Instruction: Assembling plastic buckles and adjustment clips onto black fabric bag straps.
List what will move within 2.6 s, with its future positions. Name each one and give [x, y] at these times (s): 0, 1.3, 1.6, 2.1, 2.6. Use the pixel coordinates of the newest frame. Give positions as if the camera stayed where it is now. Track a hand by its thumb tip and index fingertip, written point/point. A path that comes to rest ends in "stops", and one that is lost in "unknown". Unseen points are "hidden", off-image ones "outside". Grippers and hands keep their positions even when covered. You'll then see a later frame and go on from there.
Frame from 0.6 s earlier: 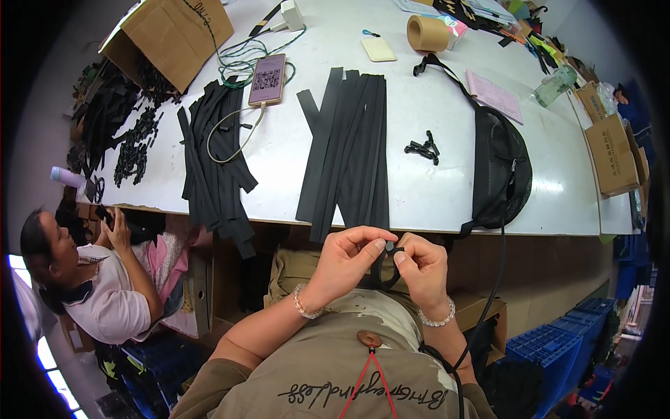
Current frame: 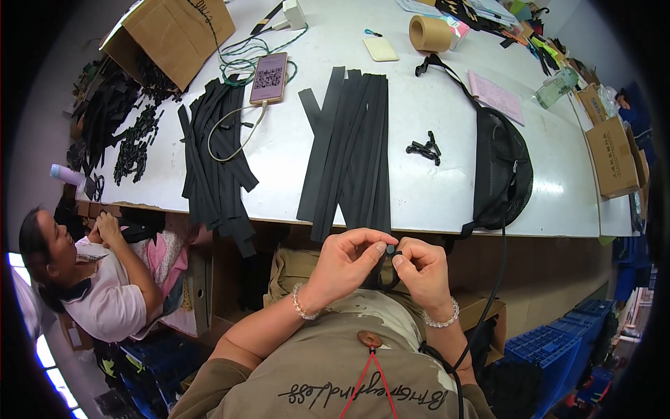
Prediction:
left hand: [384, 247]/[395, 245] [386, 257]/[384, 252] [389, 260]/[388, 258] [392, 254]/[393, 251] [389, 254]/[389, 250]
right hand: [396, 259]/[408, 270] [401, 252]/[400, 253] [395, 253]/[391, 241] [404, 247]/[397, 238] [396, 250]/[396, 241]

